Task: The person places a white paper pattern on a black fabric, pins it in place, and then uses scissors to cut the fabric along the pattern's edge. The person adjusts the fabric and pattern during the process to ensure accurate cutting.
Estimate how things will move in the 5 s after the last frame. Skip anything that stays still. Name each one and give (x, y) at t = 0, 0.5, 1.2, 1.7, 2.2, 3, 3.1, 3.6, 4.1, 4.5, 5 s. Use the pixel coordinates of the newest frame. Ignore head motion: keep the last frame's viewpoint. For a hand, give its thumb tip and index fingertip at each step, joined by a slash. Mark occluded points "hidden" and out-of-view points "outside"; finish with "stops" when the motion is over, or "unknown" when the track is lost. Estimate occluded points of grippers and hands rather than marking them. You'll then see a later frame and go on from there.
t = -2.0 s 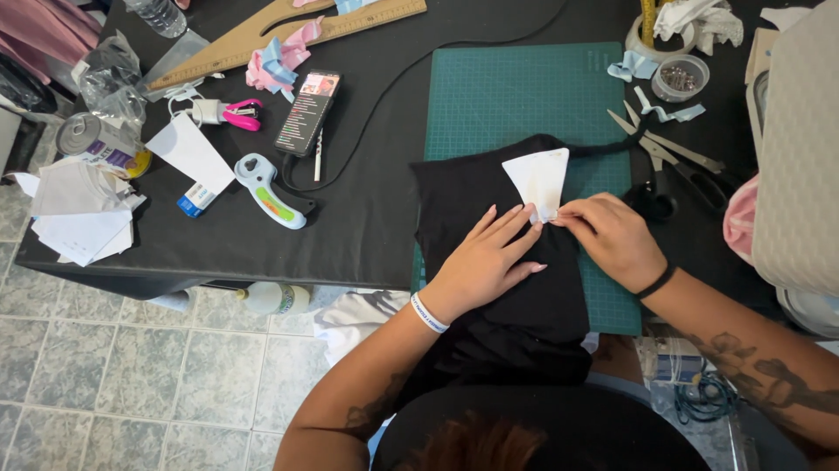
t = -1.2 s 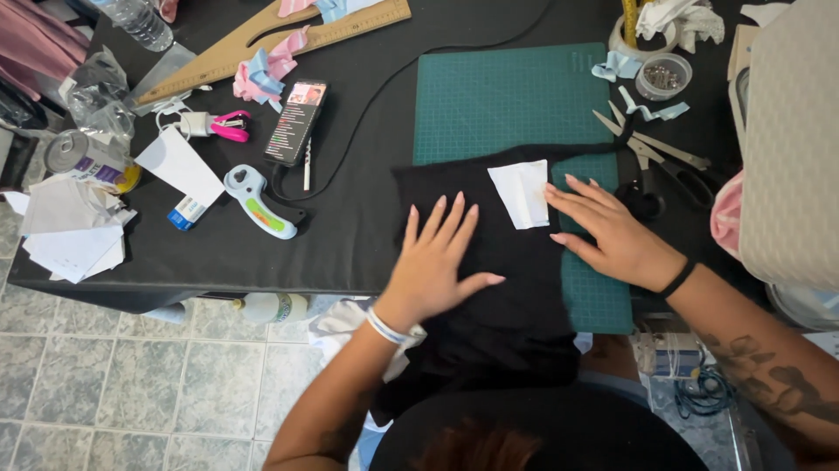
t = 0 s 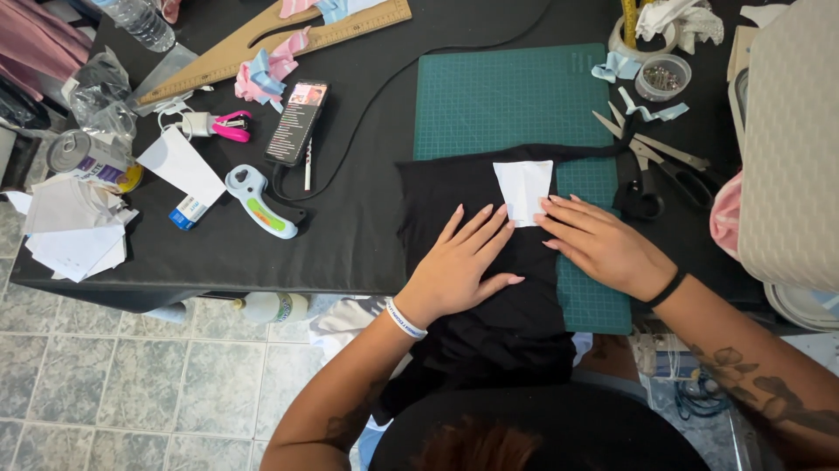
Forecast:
black fabric: (488, 271) (488, 271) (469, 270) (466, 276) (456, 285) stops
white trapezoid paper pattern: (524, 191) (517, 192) (517, 192) (508, 200) (508, 227) stops
black-handled fabric scissors: (642, 160) (642, 160) (652, 206) (658, 281) (615, 304) (604, 289) (603, 287) (600, 286) (599, 288) (592, 288) (592, 287)
left hand: (518, 282)/(514, 223) (516, 282)/(510, 219) (528, 337)/(531, 280) (543, 340)/(551, 295) (483, 330)/(513, 318) (482, 334)/(518, 329) (487, 342)/(518, 327) (483, 382)/(507, 317) (479, 375)/(503, 317) (477, 377)/(502, 318) (469, 302)/(466, 236)
right hand: (546, 247)/(536, 220) (558, 233)/(550, 201) (651, 252)/(692, 245) (701, 318)/(674, 299) (649, 338)/(656, 339) (643, 317)/(649, 313) (642, 316)/(644, 317) (641, 313)/(656, 298) (624, 321)/(655, 299) (619, 320)/(641, 311) (620, 322)/(646, 298)

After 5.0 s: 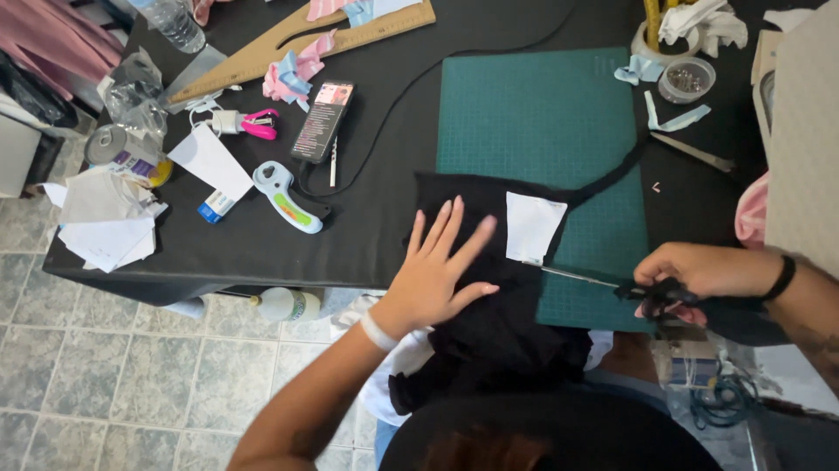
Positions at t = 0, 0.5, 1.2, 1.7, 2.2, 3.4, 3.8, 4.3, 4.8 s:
black fabric: (485, 279) (493, 246) (502, 254) (436, 241) (441, 221) (445, 195) (432, 195) (430, 203) (427, 200)
white trapezoid paper pattern: (532, 226) (539, 166) (539, 169) (537, 167) (567, 192) (562, 179) stops
black-handled fabric scissors: (616, 287) (659, 248) (614, 180) (608, 129) (642, 169) (582, 61) (584, 104) (652, 136) (580, 283)
left hand: (497, 297)/(495, 232) (521, 209)/(502, 128) (497, 361)/(476, 342) (342, 175)/(347, 178) (490, 226)/(491, 199) (505, 131)/(501, 112) (458, 234)/(448, 202) (528, 260)/(521, 198) (512, 234)/(516, 215)
right hand: (646, 321)/(672, 297) (671, 290)/(646, 301) (570, 207)/(608, 198) (611, 154)/(630, 149) (639, 210)/(660, 207) (594, 95)/(608, 85) (598, 127)/(611, 122) (633, 178)/(612, 182) (594, 305)/(598, 332)

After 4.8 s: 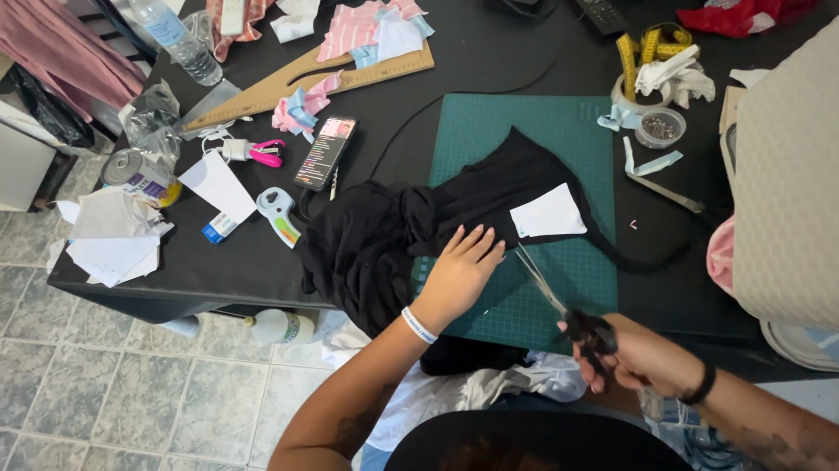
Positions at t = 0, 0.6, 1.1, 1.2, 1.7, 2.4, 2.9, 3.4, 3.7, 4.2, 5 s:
black-handled fabric scissors: (562, 311) (560, 308) (549, 287) (549, 286) (545, 286) (544, 283) (537, 269) (542, 274) (542, 280) (543, 280) (536, 272)
left hand: (498, 263)/(503, 244) (505, 256)/(505, 238) (501, 253)/(504, 245) (501, 253)/(505, 245) (500, 254)/(504, 246) (501, 254)/(505, 244) (500, 252)/(505, 241) (502, 253)/(506, 244) (507, 254)/(505, 247) (499, 244)/(480, 213) (503, 252)/(474, 213)
right hand: (575, 333)/(578, 360) (573, 328)/(574, 359) (554, 310)/(557, 334) (554, 310)/(555, 333) (541, 316)/(549, 329) (542, 312)/(549, 324) (534, 291)/(544, 315) (542, 298)/(550, 321) (538, 305)/(550, 327) (549, 307)/(551, 321) (536, 301)/(543, 315)

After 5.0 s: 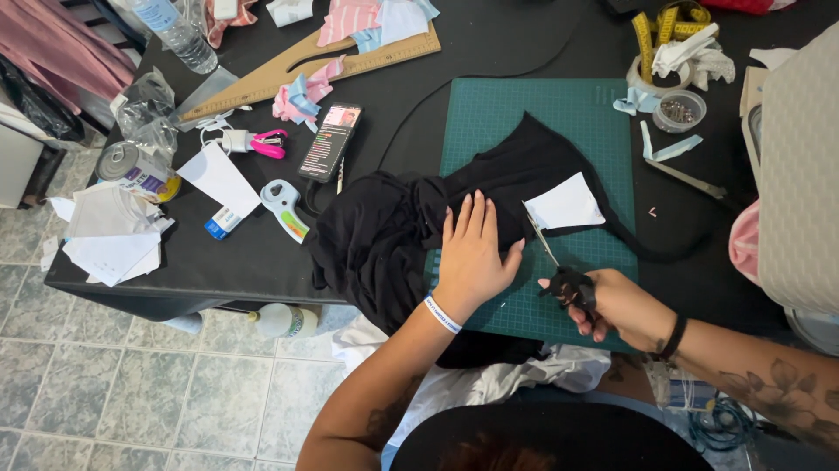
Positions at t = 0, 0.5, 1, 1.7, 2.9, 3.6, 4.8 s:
black fabric: (431, 217) (431, 217) (431, 217) (445, 236) (522, 288) (517, 289) (513, 290)
white trapezoid paper pattern: (566, 204) (566, 204) (566, 204) (557, 221) (583, 203) stops
black-handled fabric scissors: (556, 264) (553, 260) (551, 259) (713, 279) (688, 212) (623, 318) (600, 310)
left hand: (522, 244)/(491, 203) (526, 249)/(491, 204) (527, 249)/(491, 204) (464, 234)/(451, 186) (546, 289)/(546, 220) (564, 319)/(571, 273) (562, 321)/(571, 278)
right hand: (557, 294)/(563, 307) (555, 291)/(556, 302) (548, 287)/(558, 302) (667, 308)/(665, 321) (655, 244)/(650, 232) (638, 350)/(635, 370) (596, 336)/(597, 354)

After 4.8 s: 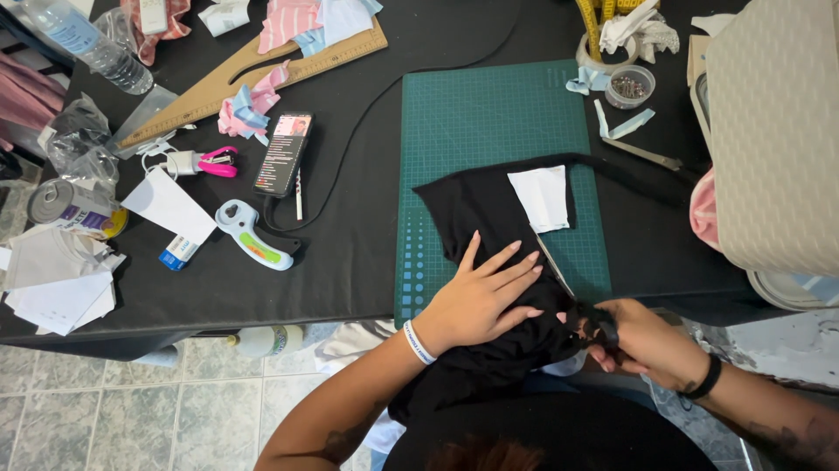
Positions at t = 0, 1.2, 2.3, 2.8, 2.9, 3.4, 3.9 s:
black-handled fabric scissors: (573, 297) (561, 286) (554, 267) (552, 264) (552, 263) (547, 252) (548, 248)
right hand: (572, 323)/(575, 341) (561, 318)/(548, 317) (561, 304)/(565, 320) (560, 303)/(562, 313) (561, 300)/(562, 312) (551, 295)/(559, 308) (556, 288)/(556, 297)

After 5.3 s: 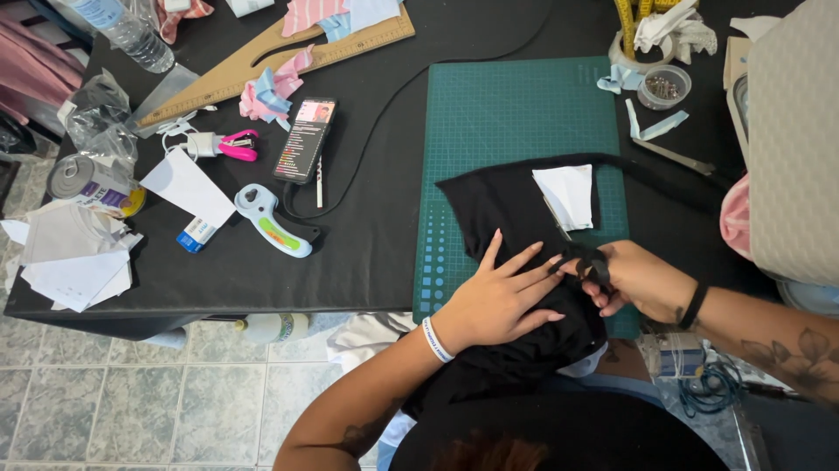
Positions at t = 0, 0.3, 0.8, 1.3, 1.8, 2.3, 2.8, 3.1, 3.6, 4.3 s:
black-handled fabric scissors: (568, 239) (563, 233) (562, 232) (559, 226) (566, 236) (569, 239) (568, 240) (566, 239) (561, 232) (551, 216)
left hand: (559, 317)/(563, 273) (560, 317)/(562, 275) (560, 317)/(563, 275) (562, 318)/(564, 274) (555, 302)/(558, 260) (522, 260)/(503, 196) stops
right hand: (572, 275)/(579, 284) (566, 265)/(571, 283) (562, 269)/(568, 275) (560, 263)/(565, 271) (562, 260)/(570, 281) (564, 265)/(577, 285) (559, 267)/(573, 285) (555, 265)/(571, 282) (546, 258)/(566, 274) (538, 240)/(560, 261)

